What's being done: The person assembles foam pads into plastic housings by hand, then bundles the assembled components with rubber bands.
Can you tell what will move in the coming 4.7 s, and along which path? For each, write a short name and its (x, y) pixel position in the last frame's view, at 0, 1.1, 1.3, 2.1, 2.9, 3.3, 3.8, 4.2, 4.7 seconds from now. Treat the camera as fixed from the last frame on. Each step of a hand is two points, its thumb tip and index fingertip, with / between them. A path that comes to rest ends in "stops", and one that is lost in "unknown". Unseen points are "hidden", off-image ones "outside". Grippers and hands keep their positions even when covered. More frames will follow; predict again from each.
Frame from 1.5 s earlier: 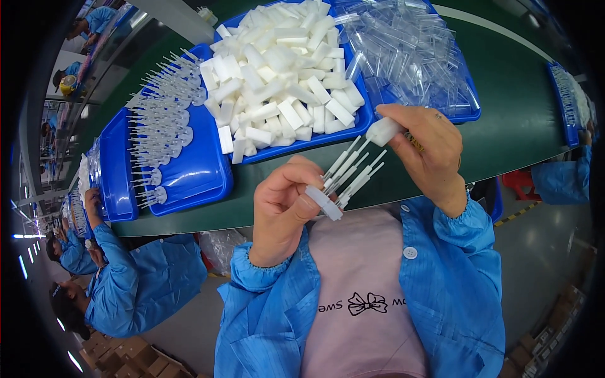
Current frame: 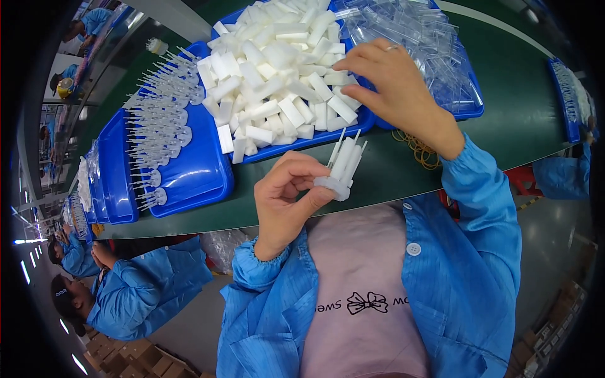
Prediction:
white pronged plastic housing: (337, 178) (339, 176) (339, 175) (334, 163) (332, 164) (336, 167) (342, 175) (339, 177) (338, 169)
white foam pad: (345, 162) (354, 165) (354, 164) (354, 153) (346, 154) (351, 158) (357, 165) (361, 167) hidden
white foam pad: hidden (374, 110) (370, 119) (340, 144) (338, 152) (344, 157) hidden hidden hidden
white foam pad: hidden hidden hidden (356, 90) (358, 96) (366, 100) (361, 122) (348, 159) (341, 151)
left hand: (333, 193)/(325, 170) (325, 189)/(331, 169) (325, 188)/(332, 168) (325, 175)/(322, 155) (322, 176)/(325, 162) (322, 179)/(330, 166) (326, 191)/(337, 173) (328, 185)/(300, 143) (325, 178)/(320, 161)
right hand: (348, 87)/(345, 72) (384, 86)/(376, 97) (379, 95)/(373, 104) (366, 98)/(360, 81) (371, 82)/(353, 85) (375, 80)/(361, 84) (367, 101)/(355, 104) (358, 145)/(354, 144) (357, 138)/(347, 126)

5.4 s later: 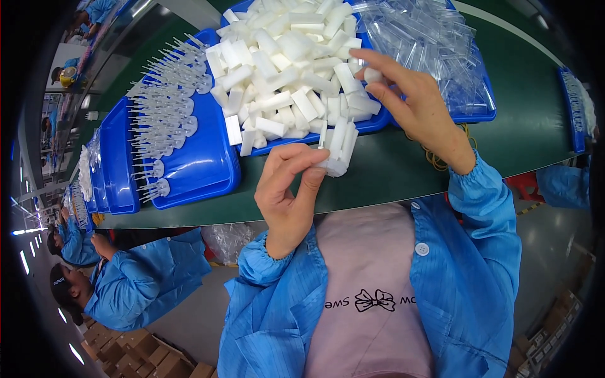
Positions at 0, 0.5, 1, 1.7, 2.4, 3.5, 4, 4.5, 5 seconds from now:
white pronged plastic housing: (335, 159) (356, 171) (362, 181) (369, 188) (350, 166) (343, 171) (343, 172) (353, 180) (364, 187)
white foam pad: (337, 139) (353, 149) (359, 158) hidden hidden hidden hidden hidden hidden
white foam pad: (372, 76) (380, 105) (387, 107) (373, 157) (352, 144) (335, 147) (330, 151) (339, 153) hidden
white foam pad: hidden hidden hidden hidden (363, 102) (368, 98) (353, 134) (357, 162) hidden
left hand: (322, 169)/(320, 154) (342, 187)/(352, 170) (343, 201)/(361, 182) (348, 199)/(361, 180) (338, 174)/(332, 157) (328, 191)/(341, 173) (329, 194)/(343, 176) (340, 190)/(310, 154) (363, 208)/(370, 154)
right hand: (371, 94)/(365, 69) (387, 95)/(370, 103) (390, 89)/(375, 86) (374, 157)/(358, 133) (360, 96)/(352, 66) (374, 83)/(363, 94) (374, 105)/(353, 117) (371, 153)/(368, 148) (367, 103)/(358, 89)

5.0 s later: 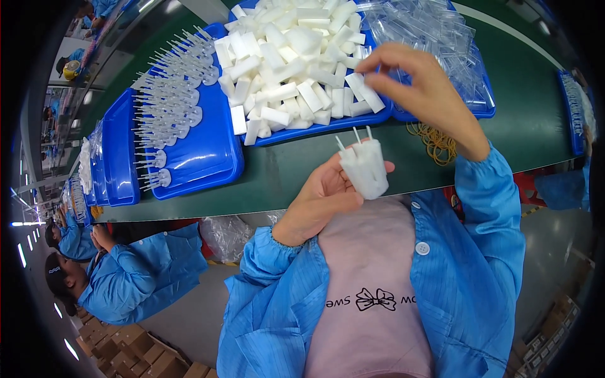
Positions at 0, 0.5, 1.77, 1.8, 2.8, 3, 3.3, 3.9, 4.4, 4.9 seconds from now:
white pronged plastic housing: (367, 176) (345, 163) (334, 155) (334, 154) (336, 162) (339, 163) (360, 173) (393, 227) stops
clear plastic cover: hidden (370, 65) (365, 143) (365, 142) (375, 153) (381, 148) (391, 158) (412, 237) (414, 235) (410, 231)
left hand: (367, 195)/(372, 145) (347, 172)/(348, 131) (356, 173)/(324, 141) (356, 172)/(321, 143) (351, 176)/(332, 150) (359, 180)/(329, 146) (355, 180)/(350, 147) (385, 226)/(396, 205) (384, 220)/(390, 207) (385, 210)/(387, 208)
right hand: (370, 94)/(361, 81) (376, 72)/(382, 59) (370, 129)/(390, 125) (369, 128)/(391, 124) (365, 139)/(384, 143) (378, 135)/(398, 139) (390, 142)/(411, 144) (406, 254)/(434, 233) (408, 260)/(435, 234) (409, 252)/(435, 225)

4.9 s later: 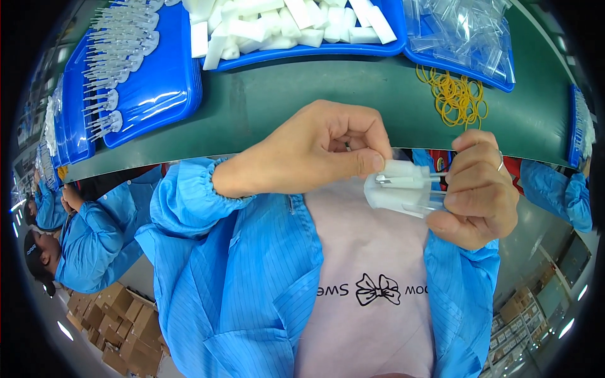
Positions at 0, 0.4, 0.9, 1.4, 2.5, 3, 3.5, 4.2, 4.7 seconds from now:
white pronged plastic housing: (389, 188) (389, 197) (391, 207) (382, 201) (374, 199) (373, 202) (378, 177) (401, 103) (356, 71)
clear plastic cover: (416, 203) (421, 192) (424, 212) (416, 205) (407, 197) (377, 186) (391, 167) (411, 99) hidden
left hand: (385, 169)/(386, 165) (391, 196)/(405, 173) (410, 211)/(410, 203) (413, 199)/(414, 191) (382, 193)/(391, 173) (378, 178)/(387, 152) (377, 199)/(395, 170) (406, 107)/(416, 97) (360, 92)/(339, 34)
right hand: (410, 229)/(449, 202) (413, 224)/(445, 194) (414, 253)/(450, 210) (414, 244)/(448, 202) (403, 210)/(428, 180) (370, 180)/(395, 158) (377, 222)/(378, 121) (386, 135)/(404, 63) (437, 47)/(430, 32)

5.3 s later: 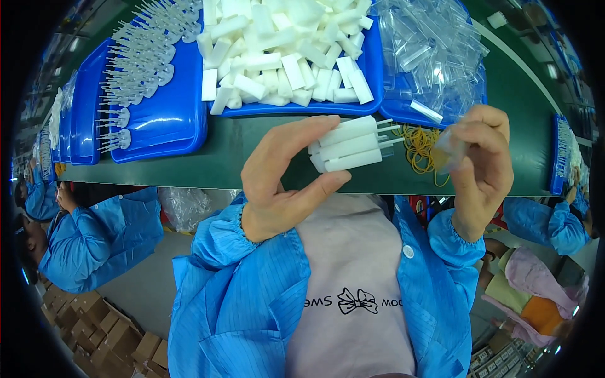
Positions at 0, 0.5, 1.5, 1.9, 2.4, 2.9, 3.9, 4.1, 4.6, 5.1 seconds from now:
white pronged plastic housing: (340, 146) (345, 166) (351, 176) (346, 181) (340, 184) (343, 190) (340, 183) (347, 166) (348, 171) (351, 160)
clear plastic cover: (448, 151) (423, 177) (425, 190) (416, 185) (405, 189) (398, 206) (403, 180) (396, 176) (385, 166) (375, 141)
left hand: (345, 175)/(329, 126) (343, 198)/(339, 158) (339, 201)/(348, 182) (338, 199)/(344, 182) (334, 201)/(336, 177) (339, 208)/(338, 193) (365, 209)/(334, 126) (325, 145)/(354, 133) (351, 168)/(360, 151) (343, 139)/(366, 150)
right hand: (451, 148)/(455, 126) (429, 192)/(436, 180) (428, 206)/(449, 169) (418, 197)/(445, 152) (400, 211)/(441, 157) (389, 238)/(419, 200) (414, 196)/(419, 160) (412, 184)/(422, 158) (396, 175)/(398, 151) (387, 143)/(388, 123)

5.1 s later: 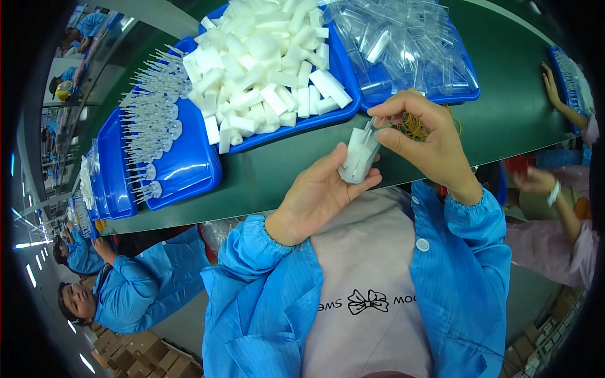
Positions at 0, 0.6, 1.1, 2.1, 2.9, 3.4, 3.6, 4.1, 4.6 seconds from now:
white pronged plastic housing: (356, 163) (354, 144) (362, 140) (363, 148) (363, 165) (362, 170) (355, 155) (336, 139) (314, 123)
clear plastic cover: (370, 138) (365, 121) (369, 125) (373, 131) (377, 160) (375, 161) (372, 150) hidden hidden
left hand: (342, 145)/(369, 148) (323, 121)/(367, 125) (320, 107)/(377, 115) (351, 134)/(374, 115) (365, 171)/(373, 124) (365, 177)/(364, 120) (345, 151)/(356, 109) (342, 137)/(337, 101) (312, 117)/(308, 92)
right hand: (382, 136)/(376, 117) (374, 168)/(367, 81) (369, 161)/(373, 72) (363, 168)/(366, 115) (376, 188)/(355, 137) (385, 185)/(354, 152) (376, 173)/(354, 137) (360, 146)/(379, 128) (330, 138)/(323, 113)

